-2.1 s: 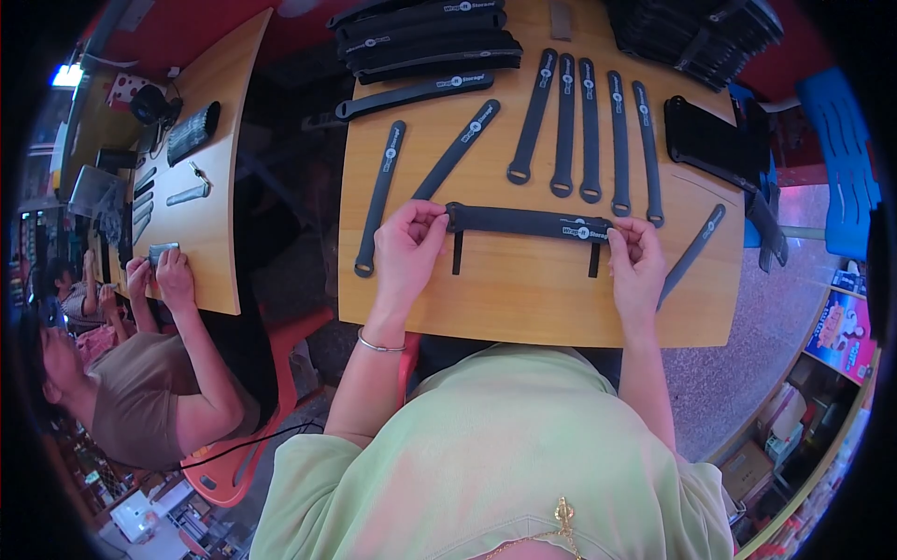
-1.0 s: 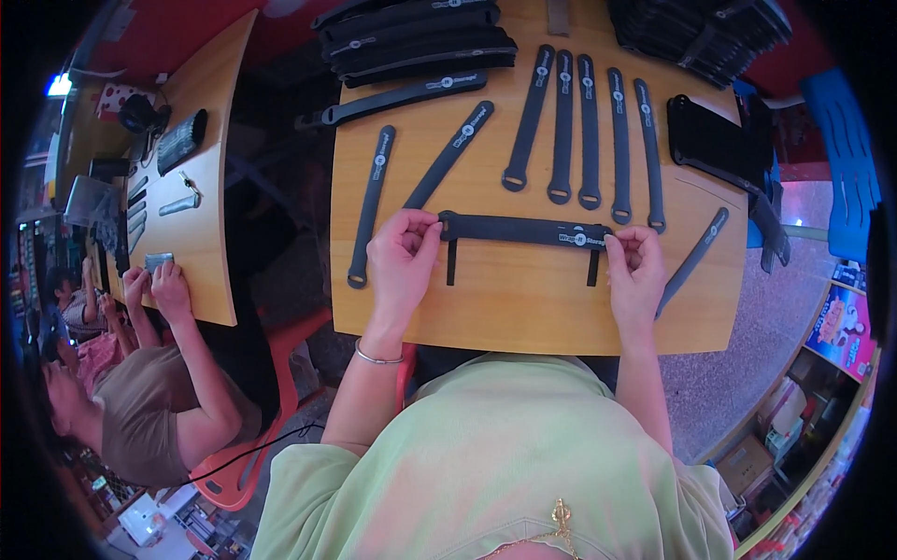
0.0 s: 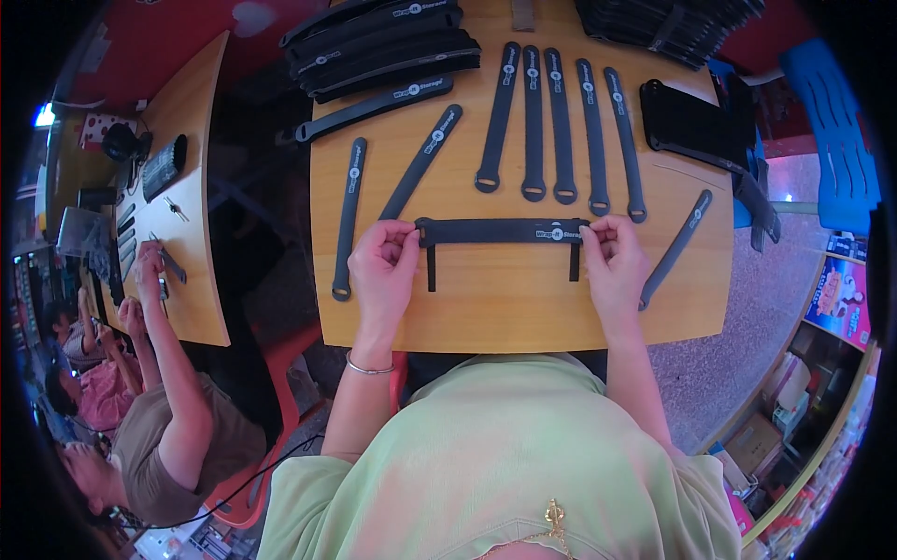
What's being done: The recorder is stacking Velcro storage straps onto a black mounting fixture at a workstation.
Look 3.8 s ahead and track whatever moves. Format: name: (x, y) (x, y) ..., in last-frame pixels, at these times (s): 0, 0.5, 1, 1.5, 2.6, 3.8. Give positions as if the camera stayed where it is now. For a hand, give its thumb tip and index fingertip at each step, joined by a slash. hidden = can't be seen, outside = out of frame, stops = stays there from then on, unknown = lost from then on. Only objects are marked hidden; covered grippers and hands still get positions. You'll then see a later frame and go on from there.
dark grey Velcro strap with white logo: (676, 248) (676, 248) (676, 248) (681, 254) (517, 264) (501, 240)
left hand: (417, 231)/(415, 226) (419, 231)/(415, 226) (420, 239)/(415, 232) (548, 287)/(555, 248) (445, 269)/(451, 247) (418, 237)/(416, 230)
right hand: (588, 227)/(598, 227) (586, 228)/(599, 225) (615, 224)/(615, 220) (681, 248)/(712, 231) (605, 252)/(600, 241) (593, 239)/(599, 230)

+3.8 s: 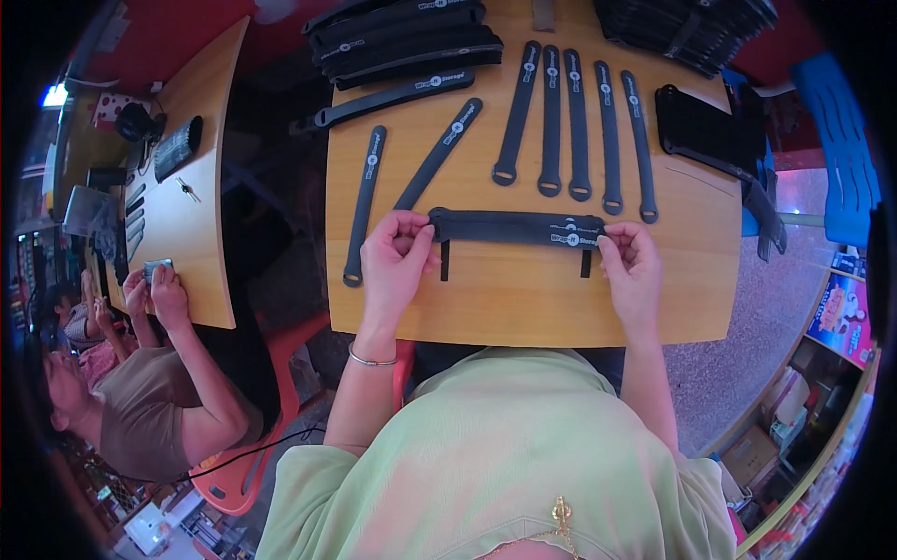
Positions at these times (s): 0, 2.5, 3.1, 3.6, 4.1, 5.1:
dark grey Velcro strap with white logo: (363, 204) (363, 204) (363, 204) (360, 201) (366, 211) (515, 241)
left hand: (431, 226)/(430, 219) (432, 224)/(430, 218) (429, 224)/(426, 218) (354, 226)/(327, 209) (349, 255)/(346, 250) (429, 243)/(439, 227)
right hand: (604, 237)/(610, 228) (598, 231)/(611, 227) (601, 232)/(616, 223) (610, 230)/(619, 224) (584, 251)/(601, 226) (608, 245)/(609, 234)

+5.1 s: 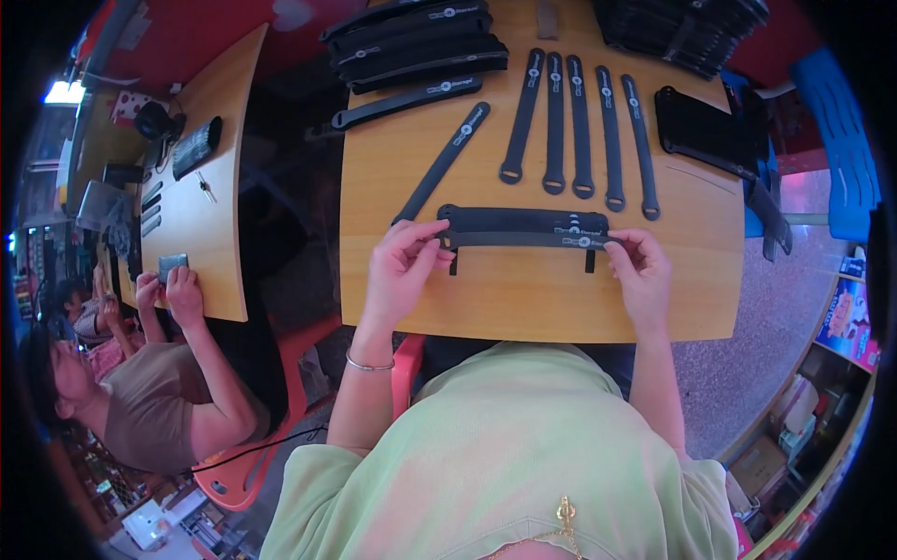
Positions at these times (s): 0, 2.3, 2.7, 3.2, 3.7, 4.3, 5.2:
left hand: (440, 239)/(450, 223) (441, 232)/(441, 225) (442, 233)/(441, 226) (440, 234)/(440, 226) (440, 235)/(440, 226) (441, 233)/(439, 226) (529, 273)/(524, 219)

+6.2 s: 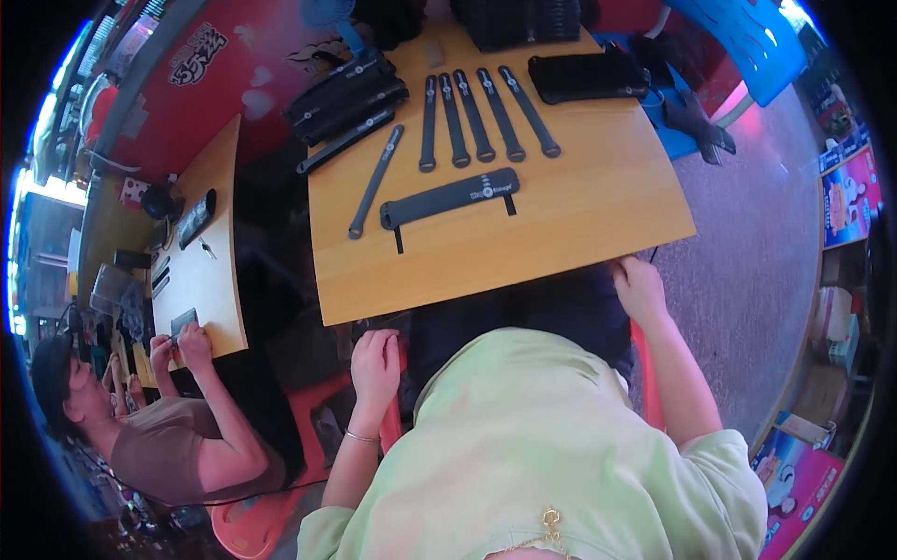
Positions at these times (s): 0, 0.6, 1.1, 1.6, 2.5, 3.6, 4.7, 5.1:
left hand: (397, 336)/(399, 334) (405, 333)/(403, 330) (411, 336)/(405, 331) (418, 339)/(409, 332) (422, 339)/(412, 330) (424, 335)/(413, 326) (407, 327)/(409, 323) (410, 327)/(408, 322)
right hand: (616, 264)/(615, 260) (625, 255)/(625, 243) (615, 253)/(619, 237) (614, 258)/(618, 244) (619, 254)/(624, 243) (618, 256)/(623, 244) (619, 256)/(624, 243) (613, 260)/(616, 249)

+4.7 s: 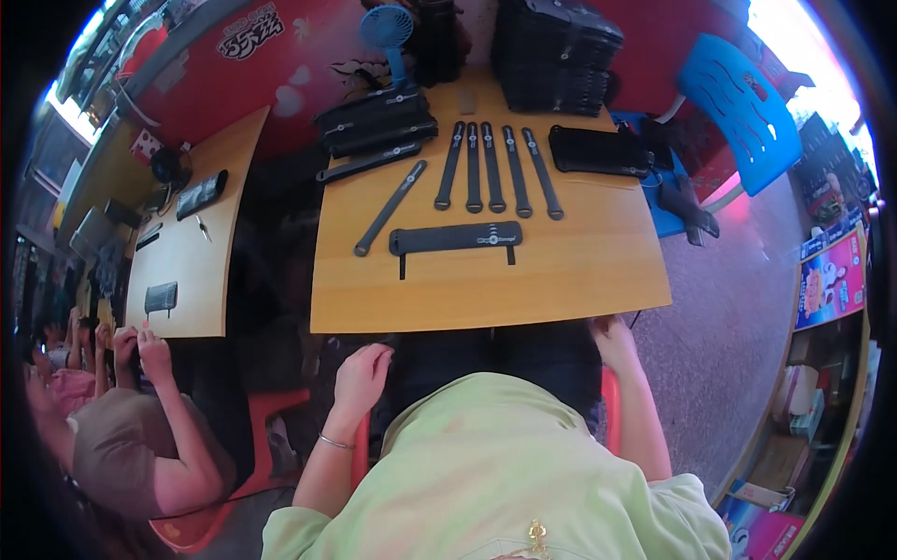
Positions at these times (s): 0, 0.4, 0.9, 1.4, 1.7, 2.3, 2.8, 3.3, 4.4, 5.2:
dark grey Velcro strap with white logo: (390, 209) (390, 209) (388, 208) (400, 203) (450, 229) (466, 265) (458, 256) stops
left hand: (391, 351)/(393, 349) (397, 351)/(396, 346) (373, 243)/(362, 221) (366, 233)/(367, 223) (392, 252)/(397, 241) (409, 273)/(411, 263) (395, 260)/(396, 255) stops
right hand: (599, 320)/(605, 309) (593, 322)/(597, 313) (579, 371)/(572, 357) (504, 277)/(491, 243) (496, 231)/(496, 193) (540, 262)/(534, 252) (534, 255)/(535, 244) (533, 254)/(536, 241) (525, 250)/(539, 248) (522, 249)/(539, 248)

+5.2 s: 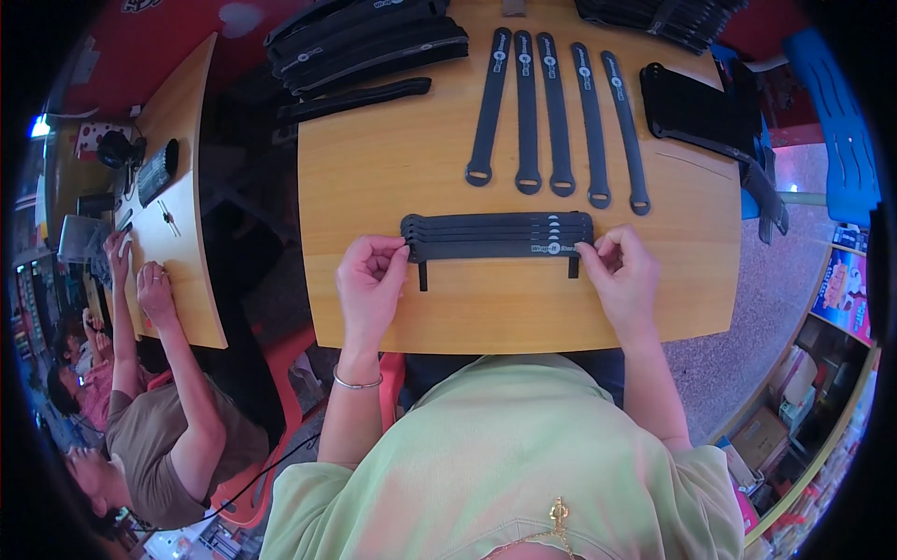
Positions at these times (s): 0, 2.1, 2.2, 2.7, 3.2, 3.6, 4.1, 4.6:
dark grey Velcro strap with white logo: (489, 106) (503, 275) (500, 271) (495, 257) stops
left hand: (409, 246)/(404, 242) (422, 275)/(425, 261) (415, 270)/(416, 256) (408, 252)/(404, 247) stops
right hand: (585, 243)/(607, 248) (591, 277)/(588, 265) (592, 269)/(589, 255) (593, 260)/(594, 249) (591, 255)/(606, 251) (590, 250)/(606, 251) (589, 249)/(607, 246) (587, 247)/(606, 241)

